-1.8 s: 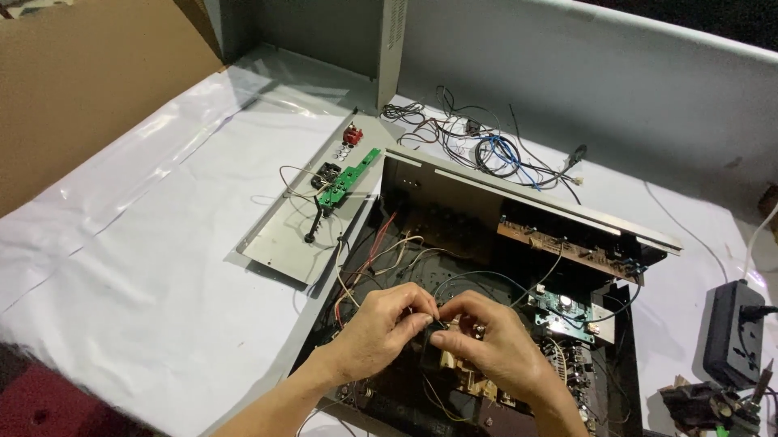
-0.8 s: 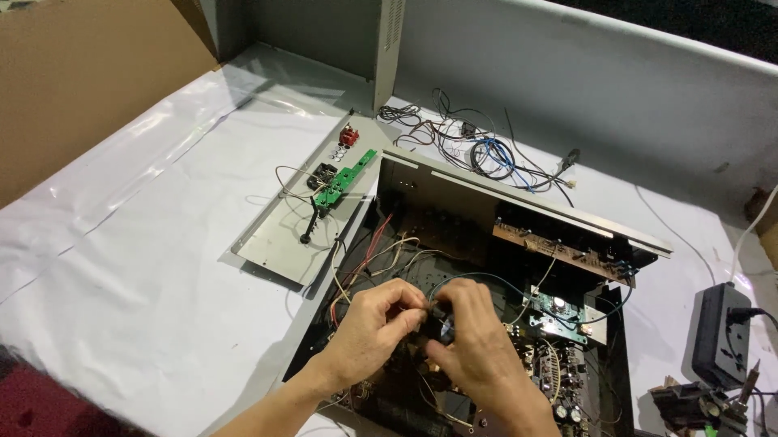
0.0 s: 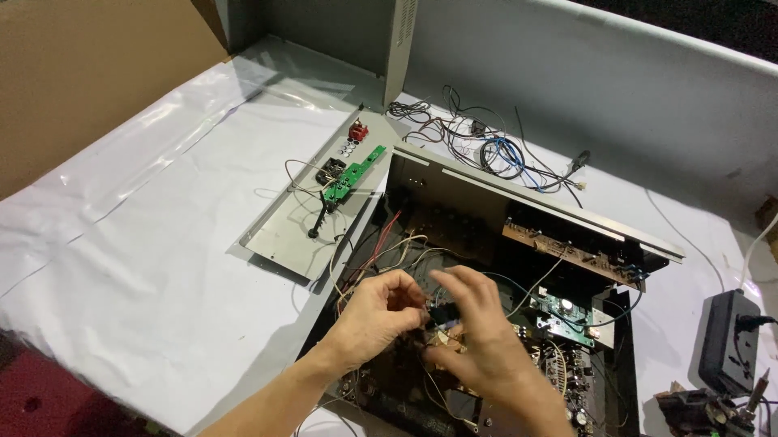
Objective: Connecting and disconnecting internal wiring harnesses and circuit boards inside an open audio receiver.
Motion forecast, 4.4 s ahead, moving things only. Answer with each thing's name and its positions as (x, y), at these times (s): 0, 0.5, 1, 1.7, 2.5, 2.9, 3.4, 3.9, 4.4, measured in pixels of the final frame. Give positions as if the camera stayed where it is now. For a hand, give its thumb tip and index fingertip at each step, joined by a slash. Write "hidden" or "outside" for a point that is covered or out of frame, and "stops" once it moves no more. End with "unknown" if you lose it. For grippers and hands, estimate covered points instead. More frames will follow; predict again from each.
black electrical tape roll: (445, 314) (460, 326) (458, 312) (452, 319) (459, 311) (465, 315) (469, 319) (460, 336) (469, 342)
thin yellow spliced wire: (427, 320) (440, 327) (437, 320) (434, 328) (437, 330) (434, 327) (441, 330) (435, 325) (438, 332)
left hand: (426, 316)/(422, 305) (438, 324)/(438, 319) (435, 313)/(432, 321) (426, 320)/(424, 328) (437, 323)/(432, 330) (425, 319)/(424, 326) (437, 327)/(436, 330) (434, 326)/(427, 334) (431, 336)/(424, 343)
right hand: (429, 356)/(431, 273) (456, 339)/(439, 317) (458, 330)/(452, 311) (465, 327)/(445, 304) (436, 337)/(442, 280) (447, 334)/(438, 296) (445, 327)/(438, 312) (443, 329)/(439, 319) (447, 332)/(447, 337)

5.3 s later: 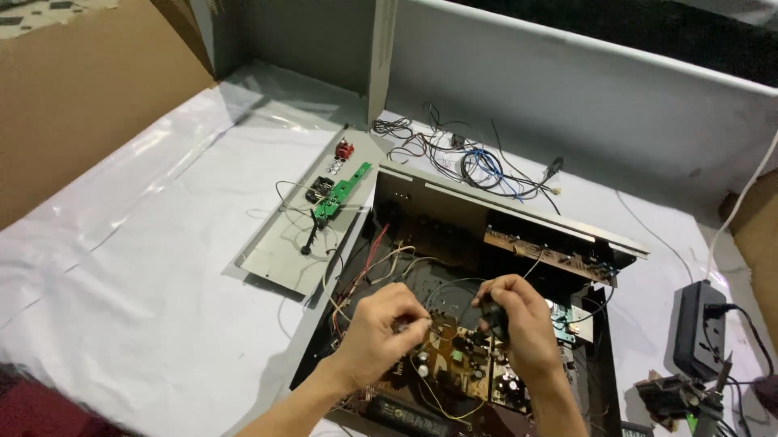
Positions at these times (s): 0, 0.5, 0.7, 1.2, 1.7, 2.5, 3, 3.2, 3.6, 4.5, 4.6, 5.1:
black electrical tape roll: (494, 318) (642, 363) (746, 428) outside outside outside hidden hidden hidden hidden hidden hidden
thin yellow spliced wire: (435, 324) (425, 311) (417, 312) (407, 313) (410, 314) (433, 334) (420, 342) (420, 342) (416, 342) stops
left hand: (427, 320)/(422, 330) (412, 314)/(411, 320) (403, 310)/(401, 318) (394, 309)/(394, 315) (399, 312)/(398, 319) (429, 331)/(423, 333) (417, 347)/(417, 345) (409, 353)/(420, 342) (411, 341)/(409, 351) stops
right hand: (496, 291)/(489, 297) (615, 332)/(604, 341) (723, 390)/(709, 397) outside (733, 399)/(740, 404) (439, 355)/(444, 340) (419, 346)/(418, 350) (427, 344)/(424, 349) (420, 351)/(415, 337) (419, 349)/(414, 341) stops

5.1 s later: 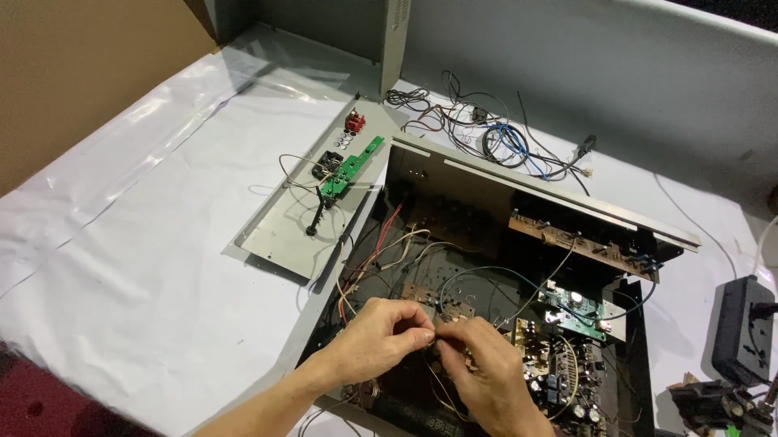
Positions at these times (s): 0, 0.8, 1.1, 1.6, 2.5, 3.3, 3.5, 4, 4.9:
left hand: (430, 334)/(429, 347) (433, 330)/(435, 334) (429, 334)/(431, 337) (433, 338)/(431, 343) (435, 335)/(432, 337) (433, 331)/(441, 326) stops
right hand: (438, 342)/(435, 335) (444, 339)/(441, 324) (443, 340)/(442, 327) (440, 341)/(441, 340) (447, 340)/(442, 340) (457, 342)/(449, 333) (455, 339)/(447, 333) (459, 333)/(450, 326) (444, 341)/(441, 324)

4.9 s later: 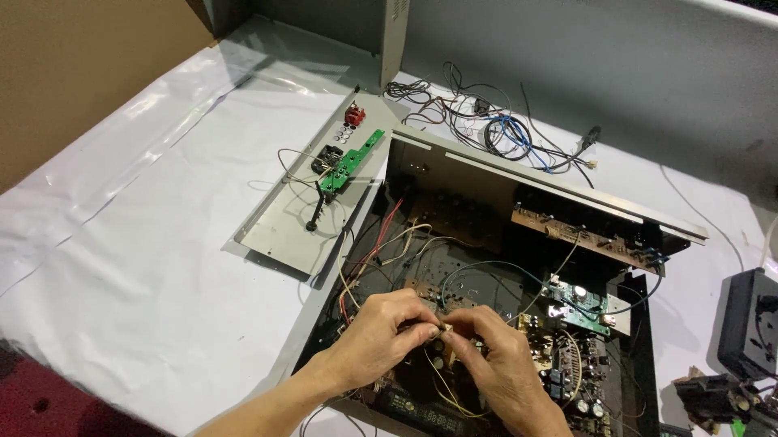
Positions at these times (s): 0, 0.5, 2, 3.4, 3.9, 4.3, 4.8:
left hand: (437, 327)/(440, 327) (434, 329)/(435, 331) (434, 333)/(429, 332) (435, 331)/(433, 330) (433, 331)/(431, 330) (434, 325)/(435, 329) (437, 329)/(433, 347)
right hand: (445, 337)/(442, 320) (441, 334)/(445, 329) (441, 337)/(447, 334) (442, 344)/(446, 323) (449, 337)/(451, 331) (458, 333)/(446, 327) (449, 342)/(443, 339)

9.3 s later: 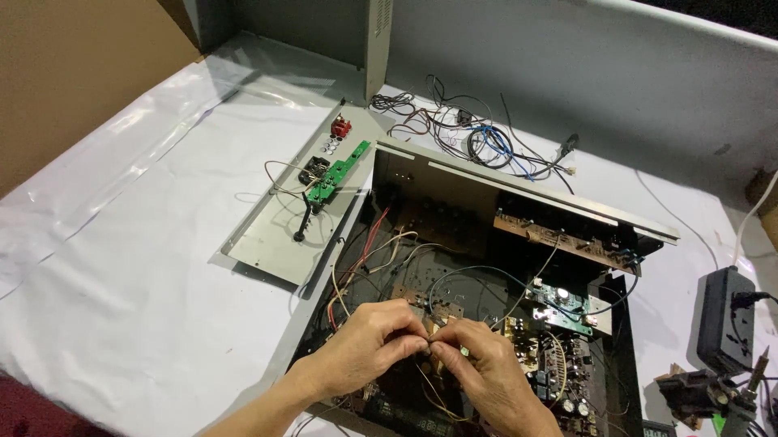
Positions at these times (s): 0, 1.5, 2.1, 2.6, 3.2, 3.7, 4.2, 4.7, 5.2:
thin yellow spliced wire: (430, 341) (426, 335) (428, 332) (427, 330) (429, 333) (431, 333) (429, 333) (434, 317) (438, 320)
left hand: (424, 342)/(423, 345) (421, 336)/(422, 336) (423, 337)/(421, 334) (420, 337)/(418, 334) (422, 338)/(419, 336) (424, 338)/(421, 339) (422, 341)/(419, 338) (431, 313)/(423, 324) (436, 321)/(431, 326)
right hand: (434, 348)/(427, 347) (429, 342)/(431, 333) (429, 338)/(436, 337) (430, 335)/(433, 333) (434, 339)/(436, 334) (435, 341)/(437, 342) (439, 336)/(438, 335) (438, 318)/(434, 328) (440, 320)/(442, 330)

